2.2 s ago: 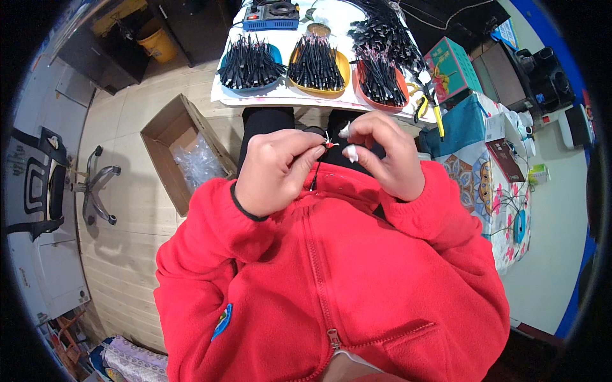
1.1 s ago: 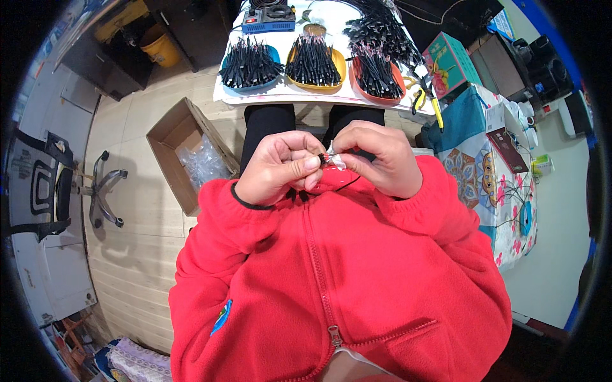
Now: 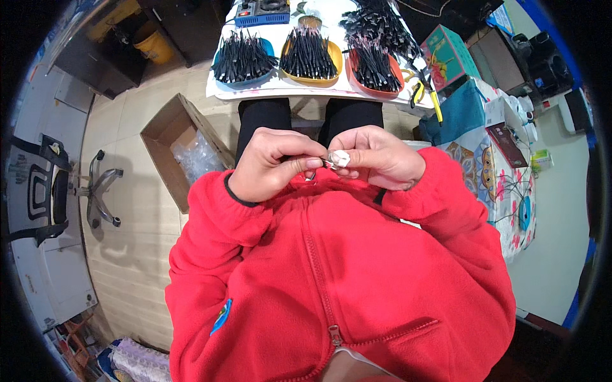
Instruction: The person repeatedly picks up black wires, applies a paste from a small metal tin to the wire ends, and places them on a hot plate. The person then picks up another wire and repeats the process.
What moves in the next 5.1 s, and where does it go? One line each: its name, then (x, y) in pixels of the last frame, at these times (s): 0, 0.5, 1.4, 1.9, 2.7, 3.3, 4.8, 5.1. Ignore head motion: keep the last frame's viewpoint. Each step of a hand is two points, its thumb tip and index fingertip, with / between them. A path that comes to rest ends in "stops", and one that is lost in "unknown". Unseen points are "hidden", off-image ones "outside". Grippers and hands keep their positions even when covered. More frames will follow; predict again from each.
short black wires with stripped ends: (323, 163) (319, 158) (326, 160) (322, 101) (310, 20) (302, 29) (262, 7) (260, 13)
left hand: (317, 163)/(326, 159) (314, 157)/(321, 153) (318, 160)/(329, 154) (315, 100)/(328, 97) (302, 20)/(301, 19) (300, 29)/(297, 26) (259, 8)/(258, 6) (257, 11)/(259, 8)
right hand: (335, 157)/(329, 164) (336, 158)/(336, 150) (340, 152)/(332, 148) (332, 98)/(334, 91) (316, 128)/(310, 124) (314, 127)/(309, 124) (308, 136)/(304, 135) (308, 138)/(305, 137)

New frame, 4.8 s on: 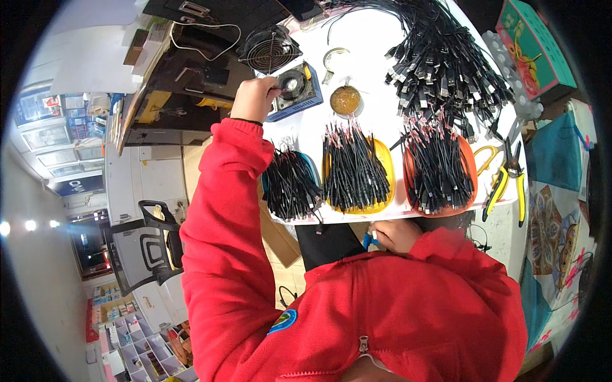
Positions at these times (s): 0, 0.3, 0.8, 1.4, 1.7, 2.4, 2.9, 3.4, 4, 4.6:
short black wires with stripped ends: (281, 89) (285, 90) (287, 87) (248, 153) (318, 292) (496, 219) hidden hidden hidden hidden
small metal tin of amber paste: (345, 100) (345, 100) (345, 100) (345, 100) (345, 100) (345, 100) (345, 100) (345, 100) (348, 99) (308, 158)
left hand: (278, 93)/(275, 89) (280, 89)/(280, 83) (282, 86)/(282, 82) (252, 160)/(246, 152) (291, 291)/(292, 270) (303, 227)/(307, 213) (304, 140)/(300, 119) (292, 140)/(290, 121) (299, 174)/(303, 158) (272, 165)/(309, 139)
right hand: (375, 235)/(372, 231) (375, 237)/(373, 233) (375, 238)/(374, 235) (376, 234)/(372, 228) (334, 300)/(333, 256) (486, 235)/(484, 240) (460, 235)/(466, 238) (409, 120)/(391, 93) (366, 107)/(313, 79) (351, 138)/(268, 87)

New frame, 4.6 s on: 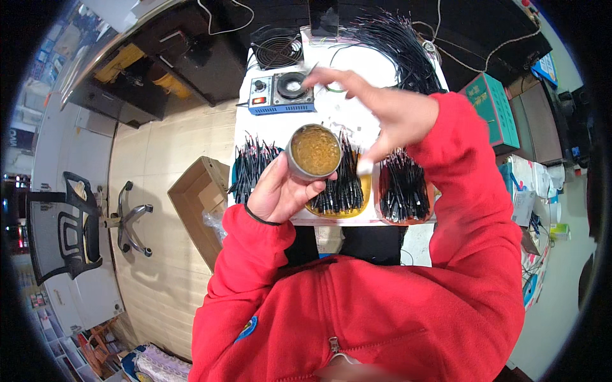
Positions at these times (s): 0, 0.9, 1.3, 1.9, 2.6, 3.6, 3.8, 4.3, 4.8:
small metal tin of amber paste: (314, 152) (277, 172) (276, 174) (268, 173) (266, 181) (260, 179) (266, 185) (284, 228) (293, 244)
small yellow-handled metal blade: (312, 80) (312, 80) (312, 80) (312, 80) (313, 80) (320, 63) (320, 83) (328, 268) (298, 300)
left hand: (277, 149)/(313, 136) (243, 176)/(281, 151) (245, 183)/(273, 150) (244, 189)/(266, 149) (250, 205)/(259, 153) (247, 202)/(259, 156) (253, 211)/(259, 158) (277, 261)/(267, 192) (290, 278)/(270, 209)
right hand: (360, 144)/(321, 75) (353, 89)/(340, 76) (348, 108)/(351, 107) (322, 76)/(327, 85) (318, 79)/(323, 87) (328, 70)/(330, 71) (346, 81)/(344, 91) (369, 214)/(362, 203) (354, 248)/(341, 241)

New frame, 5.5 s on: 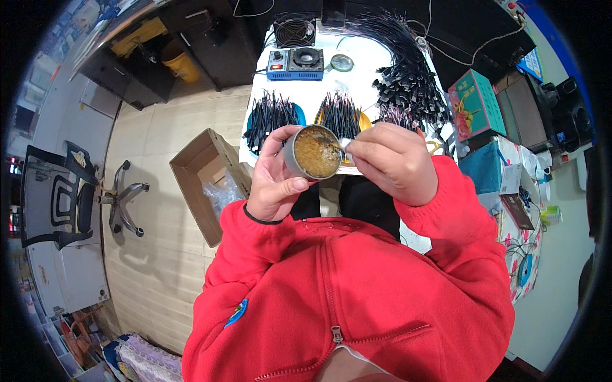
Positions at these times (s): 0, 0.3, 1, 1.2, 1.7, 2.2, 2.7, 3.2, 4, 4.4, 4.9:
small metal tin of amber paste: (314, 153) (316, 154) (317, 158) (318, 158) (317, 158) (315, 155) (315, 156) (320, 157) (327, 160) (308, 158) (305, 159)
small yellow-handled metal blade: (335, 147) (344, 155) (337, 168) (338, 145) (333, 149) (340, 160) (340, 171) (337, 165) (346, 148) (342, 155) (337, 167)
left hand: (306, 184)/(295, 126) (307, 185)/(298, 128) (308, 187)/(301, 129) (308, 186)/(301, 129) (307, 187)/(300, 130) (313, 188)/(296, 130) (314, 188)/(295, 130) (312, 187)/(305, 129) (319, 190)/(313, 132) (330, 186)/(286, 137) (330, 189)/(280, 136)
right hand: (357, 158)/(354, 147) (367, 164)/(365, 154) (360, 176)/(356, 167) (364, 161)/(361, 151) (359, 162)/(355, 152) (367, 174)/(363, 164) (365, 173)/(366, 168) (360, 174)/(357, 164) (371, 159)/(370, 150) (371, 169)/(369, 159) (355, 182)/(357, 174)

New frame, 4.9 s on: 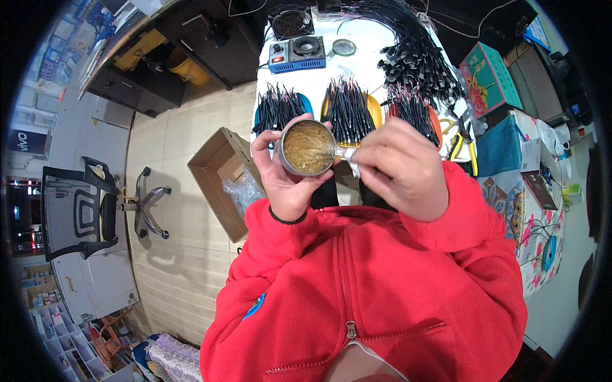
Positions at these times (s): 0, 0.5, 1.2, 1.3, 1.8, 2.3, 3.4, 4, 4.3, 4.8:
small metal tin of amber paste: (307, 148) (318, 151) (313, 149) (315, 149) (321, 154) (324, 162) (288, 169) (290, 172) (296, 169) (313, 167)
small yellow-handled metal blade: (337, 153) (321, 141) (324, 143) (333, 140) (348, 139) (332, 137) (301, 190) (319, 175) (326, 164) (309, 167)
left hand: (335, 176)/(279, 128) (329, 186)/(298, 125) (324, 184)/(296, 124) (311, 181)/(305, 122) (289, 154)/(326, 133) (277, 154)/(331, 148) (320, 165)/(261, 176) (325, 168)/(259, 169) (329, 179)/(268, 152) (329, 205)/(300, 134)
right hand: (360, 167)/(359, 158) (354, 149)/(354, 141) (356, 151)/(354, 140) (358, 148)/(356, 136) (370, 137)/(367, 127) (352, 132)/(353, 124) (325, 194)/(325, 187) (341, 180)/(343, 170) (347, 170)/(351, 161) (348, 174)/(334, 164)

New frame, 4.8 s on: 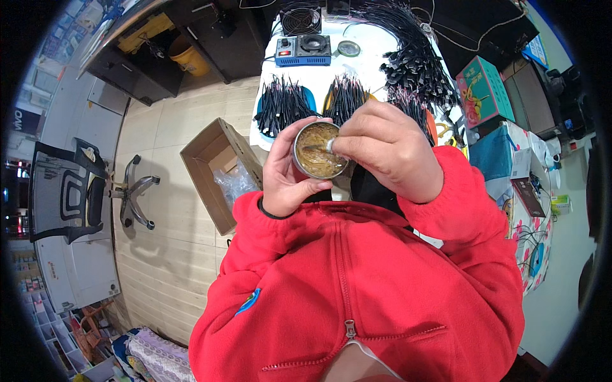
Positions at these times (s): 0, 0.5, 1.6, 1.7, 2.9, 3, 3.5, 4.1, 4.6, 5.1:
small metal tin of amber paste: (320, 150) (320, 154) (316, 152) (316, 153) (322, 158) (319, 158) (316, 163) (320, 160) stops
small yellow-handled metal blade: (318, 147) (329, 168) (337, 171) (338, 172) (347, 171) (343, 175) (336, 175) (339, 146) (351, 161) (347, 157)
left hand: (334, 188)/(309, 118) (334, 193)/(311, 120) (339, 177)/(295, 130) (340, 178)/(297, 131) (338, 190)/(307, 126) (337, 186)/(303, 129) (339, 192)/(296, 140) (337, 196)/(304, 128) (334, 194)/(304, 125) (326, 194)/(312, 128)
right hand: (355, 157)/(344, 145) (362, 163)/(351, 155) (368, 173)/(364, 164) (367, 173)/(363, 165) (375, 173)/(373, 161) (368, 178)/(365, 166) (358, 176)/(357, 167) (376, 155)/(368, 140) (384, 178)/(375, 159) (378, 172)/(370, 156)

